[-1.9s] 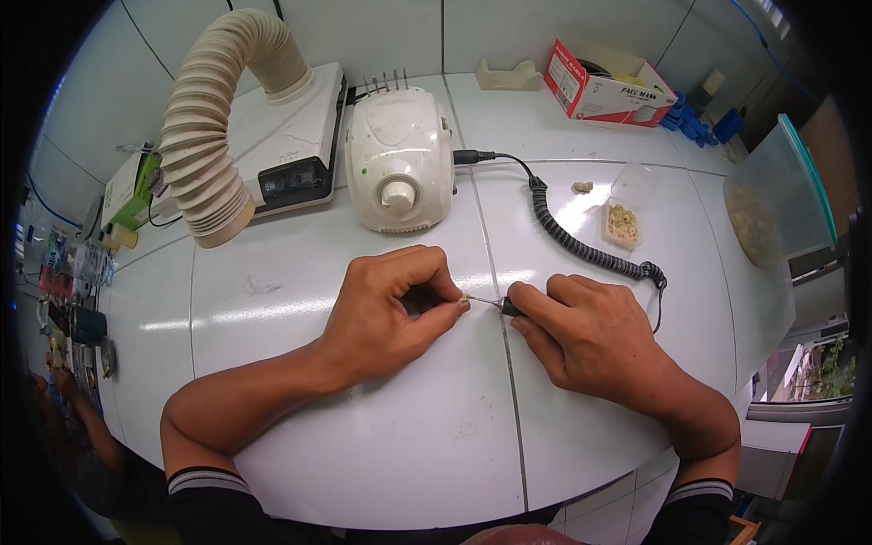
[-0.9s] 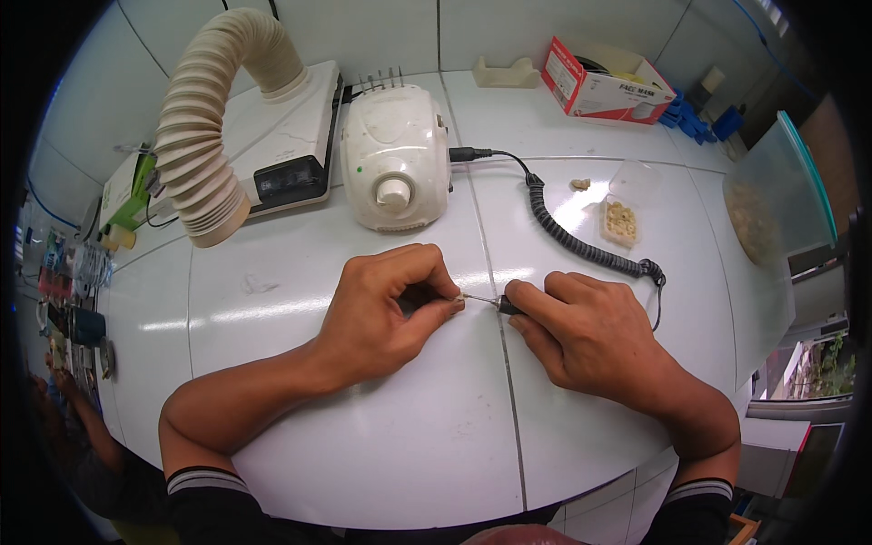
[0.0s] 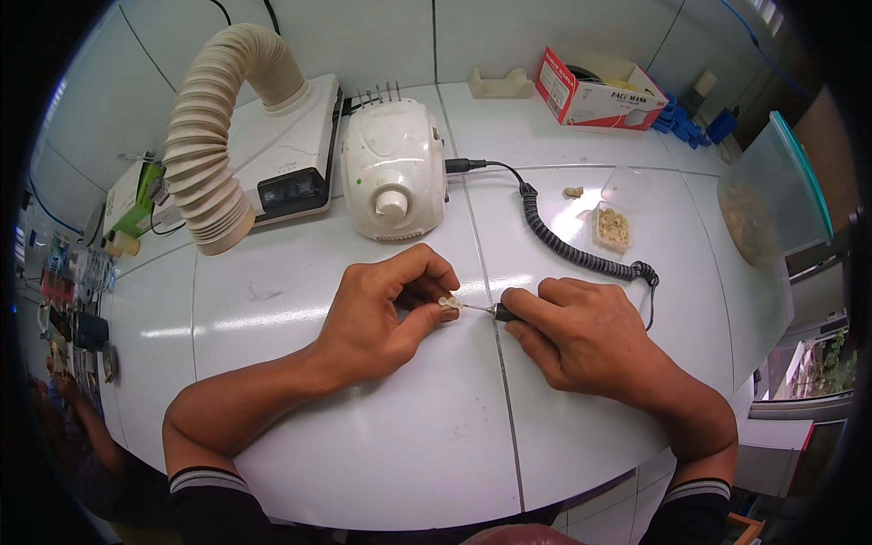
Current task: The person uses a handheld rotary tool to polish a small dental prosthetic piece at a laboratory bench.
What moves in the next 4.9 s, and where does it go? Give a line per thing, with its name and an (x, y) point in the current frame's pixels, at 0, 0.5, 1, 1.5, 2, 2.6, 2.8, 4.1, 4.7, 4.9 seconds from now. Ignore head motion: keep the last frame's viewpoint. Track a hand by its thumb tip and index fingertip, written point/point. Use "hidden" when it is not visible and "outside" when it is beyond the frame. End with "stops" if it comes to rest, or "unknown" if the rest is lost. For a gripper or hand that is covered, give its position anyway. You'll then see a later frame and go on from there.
black rotary handpiece: (505, 313) (507, 313) (509, 309) (519, 304) (512, 315) (515, 294) (517, 289) (513, 300) (507, 312) (505, 313)
small ivory dental prosthetic piece: (448, 302) (448, 303) (450, 300) (451, 303) (450, 310) (446, 281) (447, 280) (454, 287) (462, 309) (462, 310)
left hand: (449, 310)/(446, 288) (452, 310)/(445, 292) (454, 311)/(447, 298) (452, 311)/(448, 294) (453, 316)/(445, 303) (443, 292)/(445, 270) (440, 287)/(444, 268) (455, 304)/(465, 271) (452, 314)/(475, 302) (452, 315)/(474, 303)
right hand: (516, 332)/(517, 308) (516, 331)/(517, 308) (518, 329)/(519, 306) (524, 320)/(520, 301) (519, 331)/(517, 309) (520, 311)/(530, 295) (520, 310)/(532, 293) (515, 319)/(531, 304) (512, 329)/(523, 310) (511, 330)/(523, 312)

